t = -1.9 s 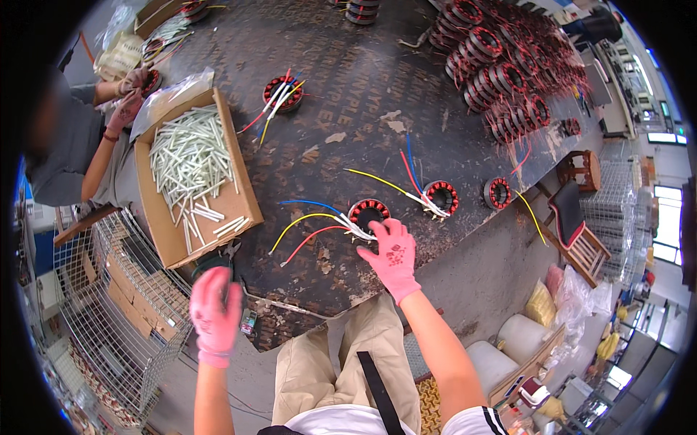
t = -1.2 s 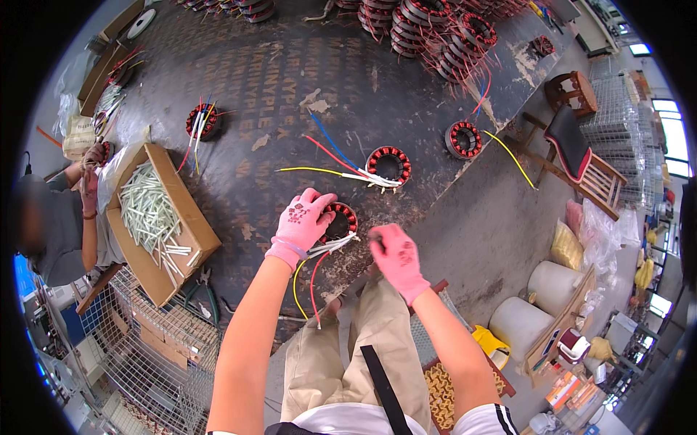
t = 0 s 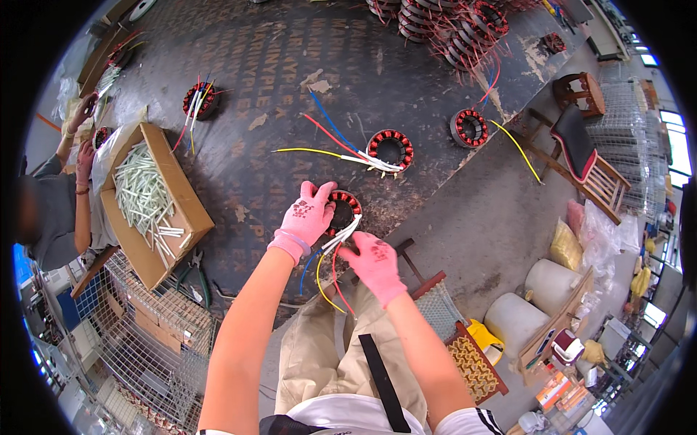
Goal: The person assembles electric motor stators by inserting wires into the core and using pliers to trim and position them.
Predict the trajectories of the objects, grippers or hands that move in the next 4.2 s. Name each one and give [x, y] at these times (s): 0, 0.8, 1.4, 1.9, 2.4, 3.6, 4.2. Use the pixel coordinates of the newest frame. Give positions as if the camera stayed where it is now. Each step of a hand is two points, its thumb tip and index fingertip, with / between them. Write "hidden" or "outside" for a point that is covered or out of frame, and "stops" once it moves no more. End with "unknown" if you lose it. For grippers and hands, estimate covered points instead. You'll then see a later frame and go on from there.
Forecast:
copper-wound stator with colored wires: [341, 212] [338, 213] [344, 214] [344, 213] [326, 214] [329, 215] [334, 220]
bunch of white insulating sleeves: [340, 237] [335, 239] [353, 240] [379, 273] [438, 272] hidden hidden
left hand: [329, 207]/[331, 186] [327, 208]/[328, 186] [334, 207]/[349, 186] [337, 208]/[352, 192] [326, 286]/[325, 252] [168, 233]/[148, 214] [342, 210]/[345, 191]
right hand: [347, 247]/[360, 244] [338, 233]/[342, 253] [342, 235]/[338, 249] [371, 267]/[376, 288] [424, 301]/[414, 305] [350, 217]/[358, 200] [337, 245]/[351, 237]

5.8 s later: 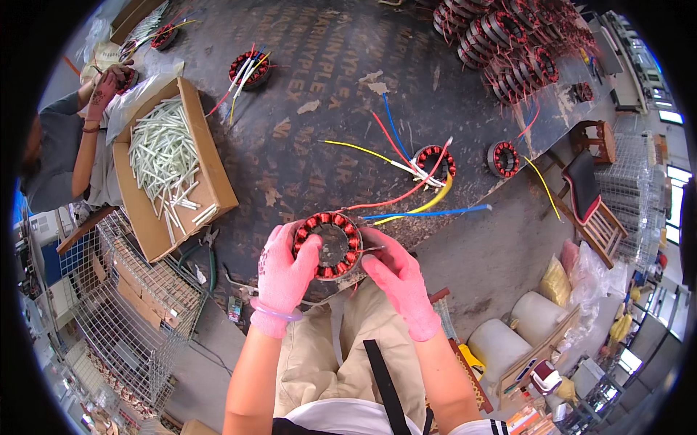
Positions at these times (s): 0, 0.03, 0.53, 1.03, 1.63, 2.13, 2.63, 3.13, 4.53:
copper-wound stator with colored wires: [328, 245] [328, 248] [334, 267] [360, 282] [368, 308] [378, 308] [385, 315] [386, 321] [403, 329]
left hand: [313, 239]/[306, 225] [315, 241]/[308, 227] [331, 272]/[301, 236] [377, 330]/[329, 239] [369, 366]/[342, 260] [355, 353]/[355, 267] [332, 339]/[371, 278] [360, 384]/[355, 269] [383, 395]/[381, 278]
right hand: [369, 260]/[367, 232] [368, 259]/[366, 230] [376, 262]/[365, 240] [398, 277]/[380, 260] [411, 278]/[396, 281] [418, 282]/[405, 287] [426, 294]/[418, 302] [425, 308]/[416, 306] [432, 293]/[434, 297]

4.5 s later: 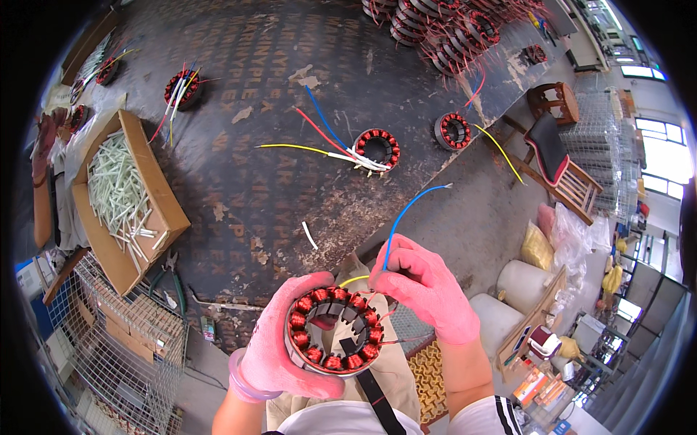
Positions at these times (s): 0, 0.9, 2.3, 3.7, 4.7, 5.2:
copper-wound stator with colored wires: [333, 331] [335, 328] [348, 337] [332, 340] [301, 291] [319, 298]
left hand: [343, 399]/[323, 277] [317, 386]/[331, 276] [347, 404]/[343, 285] [309, 408]/[337, 288] [246, 292]/[318, 269] [290, 310]/[319, 273]
right hand: [379, 284]/[384, 287] [387, 286]/[390, 293] [387, 288]/[389, 299] [380, 298]/[378, 296] [390, 273]/[377, 250] [353, 314]/[342, 268]

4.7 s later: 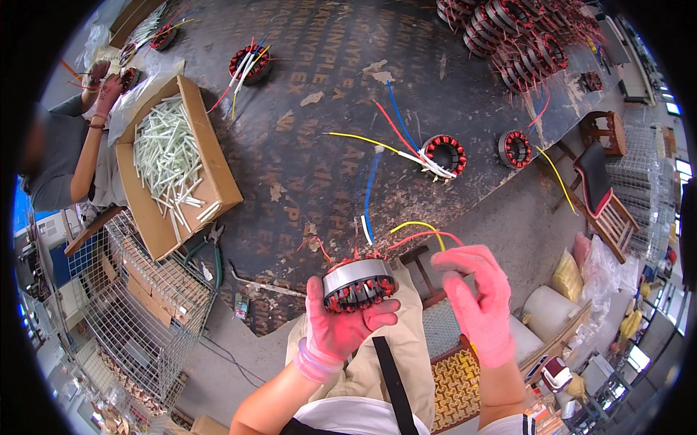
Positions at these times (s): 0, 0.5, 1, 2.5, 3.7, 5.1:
copper-wound stator with colored wires: [357, 285] [377, 295] [435, 290] [524, 149] stops
copper-wound stator with colored wires: [443, 157] [443, 157] [443, 157] [378, 210] [368, 206] [192, 301]
bunch of white insulating sleeves: [421, 161] [421, 161] [421, 161] [377, 244] [381, 241] [207, 165]
left hand: [300, 278]/[374, 265] [346, 303]/[374, 269] [417, 321]/[421, 247] [371, 205]/[364, 195] [369, 209]/[345, 198] [183, 306]/[177, 302]
right hand: [451, 281]/[444, 257] [409, 315]/[408, 269] [442, 335]/[437, 300] [469, 240]/[470, 250] [439, 260]/[451, 251] [204, 173]/[206, 172]

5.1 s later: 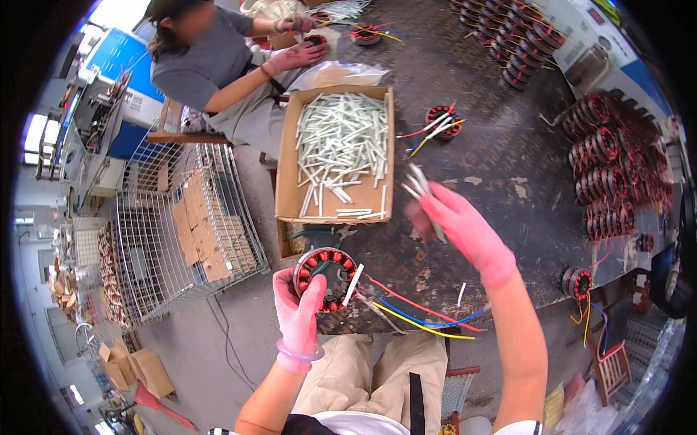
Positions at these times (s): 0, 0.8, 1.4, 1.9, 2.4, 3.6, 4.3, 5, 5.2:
copper-wound stator with colored wires: [326, 279] [304, 273] [323, 274] [325, 281] [338, 287] [349, 311] [270, 316] [289, 342] [327, 307]
short white insulating sleeve: [462, 294] [462, 294] [462, 294] [460, 289] [460, 289] [461, 289] [445, 264] hidden hidden
short white insulating sleeve: [353, 285] [401, 298] [445, 294] [458, 291] [458, 291] [458, 300] [444, 275] hidden hidden
left hand: [315, 279]/[302, 271] [301, 271]/[287, 269] [317, 272]/[304, 271] [317, 282]/[302, 276] [324, 287]/[320, 282] [346, 313]/[325, 298] [255, 312]/[261, 307] [277, 344]/[287, 328] [317, 311]/[323, 301]
right hand: [425, 200]/[408, 194] [424, 306]/[429, 299] [446, 306]/[456, 304] [455, 299]/[467, 296] [456, 298]/[465, 291] [461, 296]/[464, 287] [446, 272]/[443, 263] [414, 95]/[409, 106] [490, 268]/[482, 274]

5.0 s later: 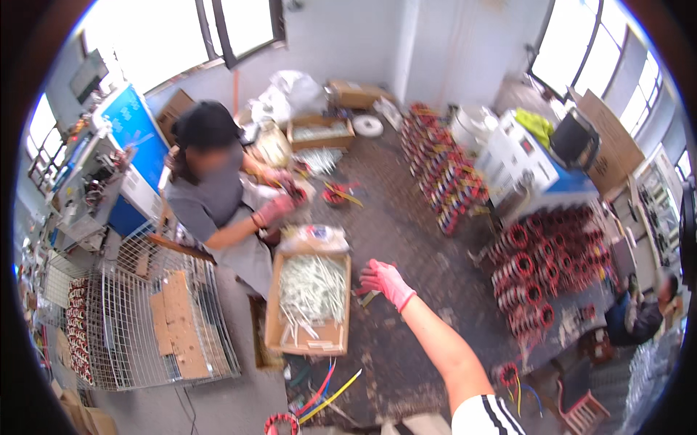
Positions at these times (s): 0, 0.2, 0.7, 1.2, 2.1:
copper-wound stator with colored wires: [282, 426] [309, 405] [440, 398] [498, 370] [491, 376]
left hand: [274, 427]/[280, 417] [302, 407]/[306, 400] [437, 396]/[436, 391] [498, 367]/[495, 355] [493, 375]/[486, 358]
right hand: [373, 262]/[368, 268] [430, 375]/[425, 380] [455, 429]/[447, 430] [477, 397]/[468, 392] [499, 377]/[501, 371]

